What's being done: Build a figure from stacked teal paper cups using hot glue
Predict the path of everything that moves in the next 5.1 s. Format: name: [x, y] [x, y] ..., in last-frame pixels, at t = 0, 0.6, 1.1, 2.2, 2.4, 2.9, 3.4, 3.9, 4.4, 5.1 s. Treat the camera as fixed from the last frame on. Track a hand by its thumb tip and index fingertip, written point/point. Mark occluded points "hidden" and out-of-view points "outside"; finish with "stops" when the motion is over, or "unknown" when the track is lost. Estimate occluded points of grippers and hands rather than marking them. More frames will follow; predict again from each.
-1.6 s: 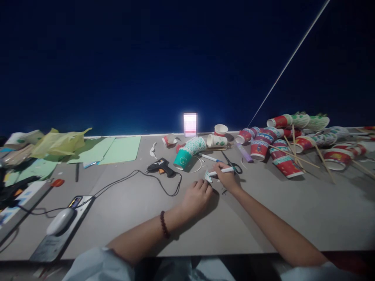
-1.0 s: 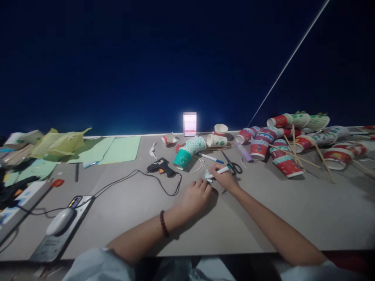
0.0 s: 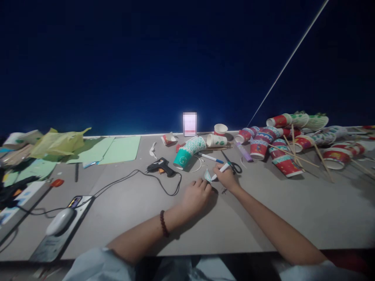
left hand: [211, 192]/[208, 192] [211, 192]/[208, 191] [211, 192]/[208, 191] [214, 192]/[210, 192] [221, 205]/[214, 204] [222, 207]/[218, 204] [214, 192]/[212, 191] stops
right hand: [215, 169]/[221, 174] [215, 168]/[221, 174] [217, 161]/[219, 170] [212, 163]/[210, 166] [212, 163]/[210, 166] [214, 161]/[211, 165] [212, 164]/[214, 171] [210, 166]/[215, 174] stops

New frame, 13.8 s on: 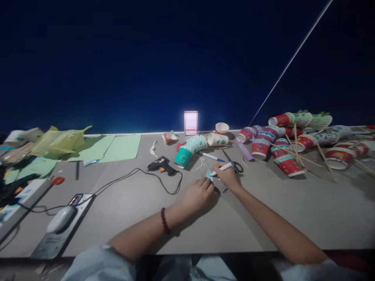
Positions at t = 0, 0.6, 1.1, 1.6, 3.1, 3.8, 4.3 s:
right hand: [215, 166]/[219, 173] [215, 166]/[219, 173] [216, 162]/[219, 170] [217, 159]/[220, 169] [213, 164]/[217, 172] stops

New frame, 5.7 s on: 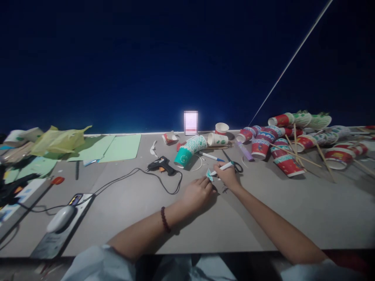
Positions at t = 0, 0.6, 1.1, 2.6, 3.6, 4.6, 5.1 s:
right hand: [215, 165]/[218, 173] [215, 165]/[218, 172] [219, 158]/[219, 167] [215, 161]/[218, 170] stops

